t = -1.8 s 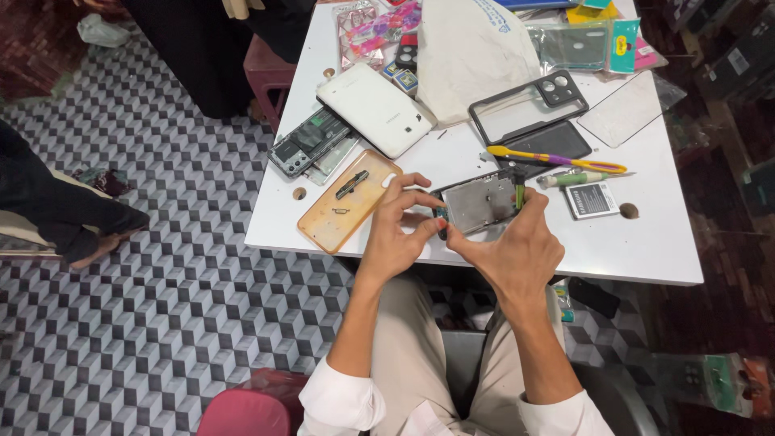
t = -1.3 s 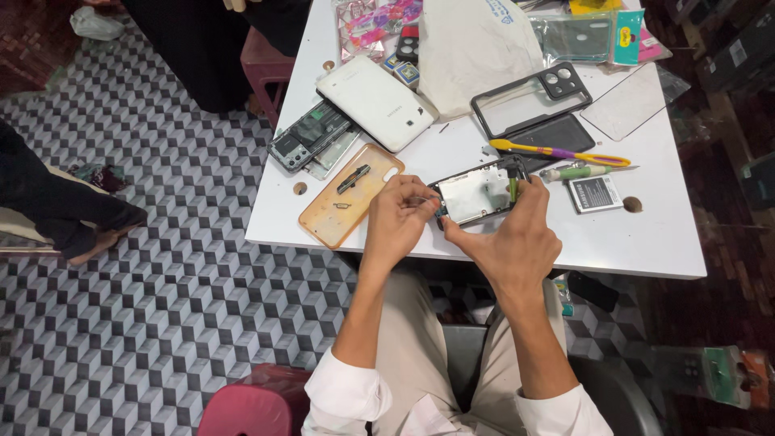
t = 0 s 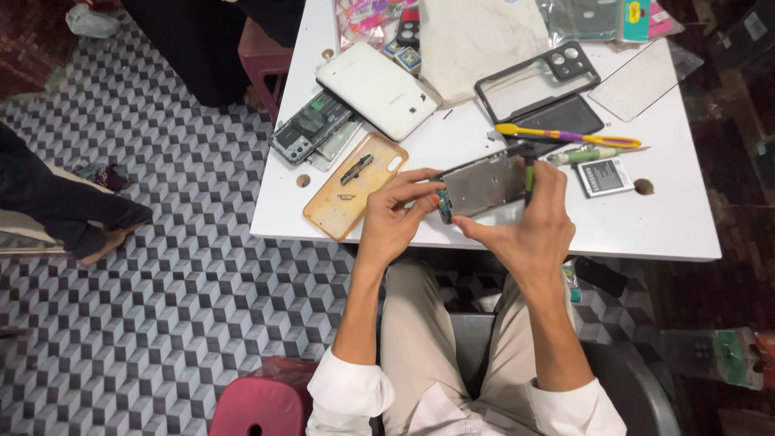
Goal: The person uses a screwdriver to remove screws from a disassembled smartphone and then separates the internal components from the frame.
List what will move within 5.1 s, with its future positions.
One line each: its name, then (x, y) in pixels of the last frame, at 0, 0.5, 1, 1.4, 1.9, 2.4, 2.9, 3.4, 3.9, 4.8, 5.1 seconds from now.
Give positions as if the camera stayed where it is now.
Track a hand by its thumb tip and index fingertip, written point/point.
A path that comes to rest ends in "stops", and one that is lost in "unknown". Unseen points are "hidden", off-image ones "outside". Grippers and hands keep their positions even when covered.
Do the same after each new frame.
green and black screwdriver: (529, 179) (565, 182) (559, 191) (557, 184) (570, 180) (566, 175) (562, 189) (555, 174) (553, 175) (513, 181) (491, 184)
black phone frame: (484, 185) (498, 190) (494, 190) (494, 185) (497, 178) (496, 165) (495, 159) (488, 167) (484, 176) (483, 193) (476, 196)
phone circuit board with metal plate: (482, 187) (494, 192) (489, 192) (489, 186) (493, 179) (487, 170) (485, 162) (483, 170) (483, 178) (477, 193) (470, 196)
left hand: (436, 199)/(440, 184) (446, 206)/(445, 193) (446, 188)/(444, 191) (442, 179)/(438, 187) (438, 202)/(446, 179) (432, 206)/(442, 188) (441, 190)/(454, 169) (440, 188)/(435, 167) (432, 186)/(427, 178) (431, 204)/(430, 161) (432, 210)/(427, 160)
right hand: (460, 219)/(530, 163) (511, 182)/(547, 169) (506, 185)/(540, 176) (503, 183)/(530, 171) (513, 190)/(545, 151) (510, 183)/(548, 133) (497, 177)/(544, 140) (506, 175)/(519, 146) (517, 166)/(513, 169) (448, 207)/(495, 165) (443, 222)/(479, 168)

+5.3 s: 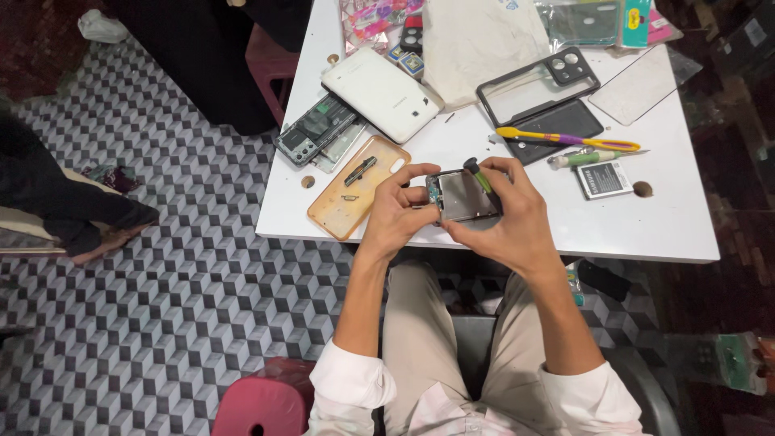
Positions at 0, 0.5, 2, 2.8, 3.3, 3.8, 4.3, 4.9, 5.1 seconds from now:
green and black screwdriver: (486, 187) (496, 183) (489, 170) (441, 192) (433, 188) (448, 177) (445, 154) (457, 146) (459, 148)
black phone frame: (473, 195) (482, 190) (463, 188) (458, 191) (467, 207) (464, 200) (459, 199) (450, 193) (448, 194)
phone circuit board with metal plate: (467, 195) (474, 191) (454, 185) (448, 190) (455, 205) (458, 199) (456, 198) (447, 191) (447, 193)
left hand: (435, 211)/(437, 172) (440, 204)/(445, 164) (417, 183)/(427, 159) (419, 195)/(404, 166) (425, 192)/(406, 167) (422, 190)/(405, 165) (410, 171)/(409, 161) (414, 178)/(415, 162) (413, 177)/(419, 163)
right hand: (448, 224)/(473, 170) (448, 224)/(477, 167) (467, 179)/(461, 173) (449, 196)/(431, 172) (445, 196)/(435, 181) (441, 187)/(442, 170) (440, 171)/(449, 162) (447, 161)/(453, 157) (444, 165)/(453, 160)

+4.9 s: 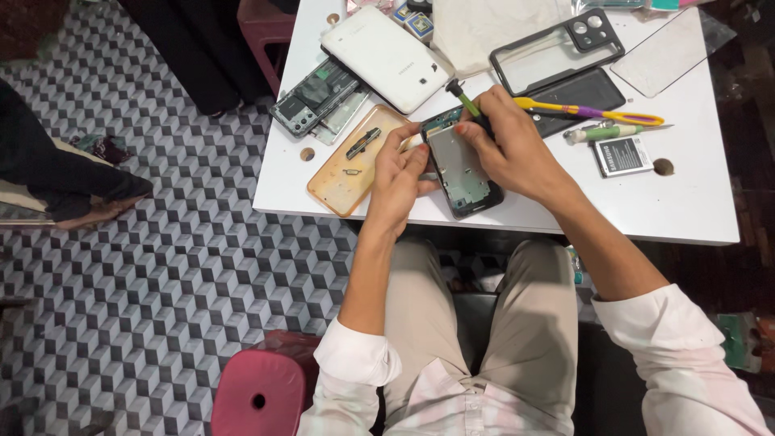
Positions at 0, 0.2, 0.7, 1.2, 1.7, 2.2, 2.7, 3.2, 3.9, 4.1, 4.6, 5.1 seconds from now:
green and black screwdriver: (473, 110) (475, 112) (491, 103) (513, 96) (567, 149) (565, 139) (555, 146) (596, 137) (575, 152) (575, 154) (559, 170) (538, 215)
black phone frame: (461, 162) (460, 164) (461, 155) (465, 156) (444, 157) (458, 166) (455, 182) (453, 165) (457, 169) stops
phone circuit board with metal plate: (459, 161) (459, 163) (461, 154) (465, 153) (442, 156) (456, 165) (453, 182) (450, 165) (455, 170) stops
left hand: (424, 146)/(425, 129) (423, 145)/(428, 130) (433, 146)/(437, 134) (450, 162)/(449, 141) (448, 171)/(441, 152) (456, 182)/(419, 120) (450, 170)/(422, 148) (440, 158)/(415, 137) (438, 156)/(436, 144) (455, 162)/(437, 142) (453, 155)/(440, 147) (453, 157)/(443, 148)
right hand: (461, 127)/(468, 123) (458, 130)/(468, 126) (467, 112)/(472, 119) (471, 114)/(484, 70) (538, 169)/(565, 138) (532, 161)/(629, 109) (526, 164)/(608, 108) (567, 137)/(658, 110) (555, 145)/(609, 133) (556, 147)/(609, 140) (539, 164)/(587, 164) (520, 211)/(533, 207)

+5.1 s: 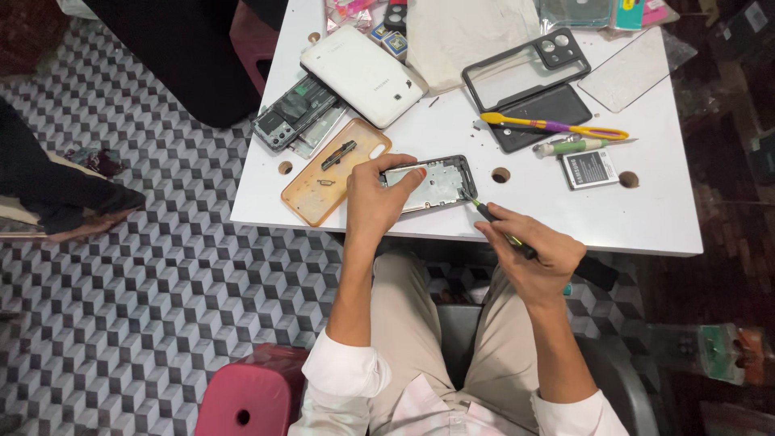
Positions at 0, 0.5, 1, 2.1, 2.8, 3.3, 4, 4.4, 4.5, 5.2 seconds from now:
green and black screwdriver: (499, 225) (490, 230) (461, 220) (457, 249) (527, 248) (526, 210) (528, 234) (525, 217) (520, 219) (513, 224)
black phone frame: (426, 184) (425, 185) (430, 191) (430, 197) (431, 194) (437, 190) (444, 199) (446, 204) (442, 206) (436, 213)
phone circuit board with metal plate: (424, 185) (423, 187) (428, 192) (428, 197) (430, 195) (436, 191) (443, 200) (444, 205) (441, 206) (435, 214)
left hand: (419, 172)/(411, 164) (419, 172)/(411, 163) (424, 178)/(418, 171) (415, 176)/(403, 189) (424, 176)/(416, 172) (428, 174)/(423, 169) (441, 183)/(435, 174) (441, 188)/(435, 177) (438, 186)/(434, 179) (435, 180)/(433, 185)
right hand: (482, 222)/(494, 218) (478, 224)/(485, 222) (454, 245)/(440, 238) (444, 262)/(462, 279) (506, 234)/(501, 246) (505, 214)/(501, 199) (527, 244)/(517, 227) (526, 233)/(508, 209) (514, 232)/(508, 211) (483, 230)/(508, 228)

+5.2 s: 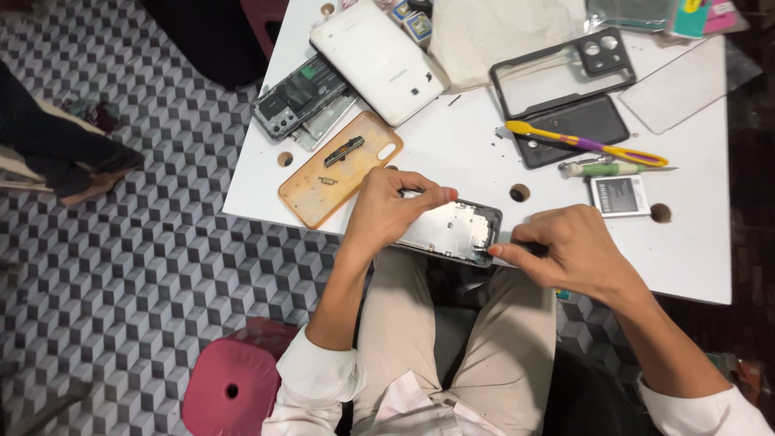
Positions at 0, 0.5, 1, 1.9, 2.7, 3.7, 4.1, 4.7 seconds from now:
green and black screwdriver: (528, 249) (530, 228) (514, 200) (465, 194) (561, 192) (583, 184) (579, 184) (578, 188)
black phone frame: (446, 229) (444, 201) (451, 175) (488, 153) (496, 192) (517, 180) stops
phone circuit board with metal plate: (444, 229) (443, 203) (449, 175) (484, 154) (492, 195) (421, 180) stops
left hand: (450, 193)/(447, 196) (443, 165)/(441, 177) (434, 140)/(437, 163) (465, 145)/(460, 176) (518, 188)/(484, 136) (385, 136)/(438, 138) (381, 134)/(438, 140) (373, 133)/(432, 119)
right hand: (494, 253)/(522, 252) (508, 218)/(531, 244) (515, 184)/(532, 233) (464, 213)/(466, 210) (506, 204)/(526, 171) (543, 183)/(550, 162) (541, 182)/(547, 165) (538, 182)/(545, 168)

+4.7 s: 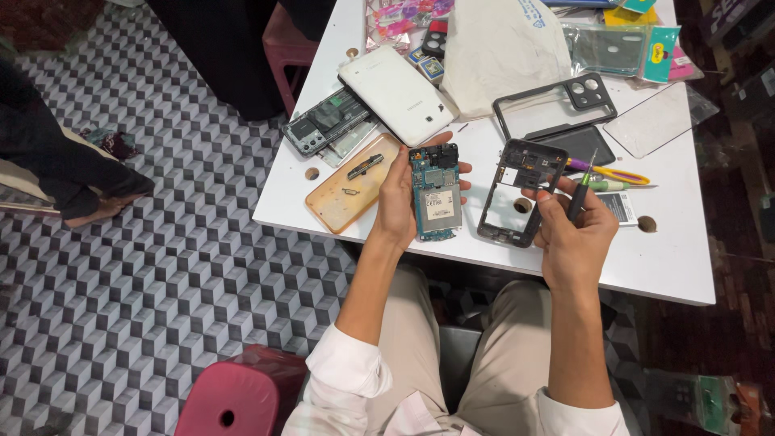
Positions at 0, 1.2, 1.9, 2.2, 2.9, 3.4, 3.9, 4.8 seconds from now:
phone circuit board with metal plate: (436, 191) (436, 194) (442, 195) (461, 195) (464, 197) (402, 204) (404, 212) (427, 203)
left hand: (401, 147)/(451, 137) (399, 144)/(456, 143) (412, 151)/(449, 136) (435, 156)/(445, 162) (445, 162)/(450, 168) (397, 152)/(413, 172) (401, 165)/(421, 175) (404, 158)/(439, 147)

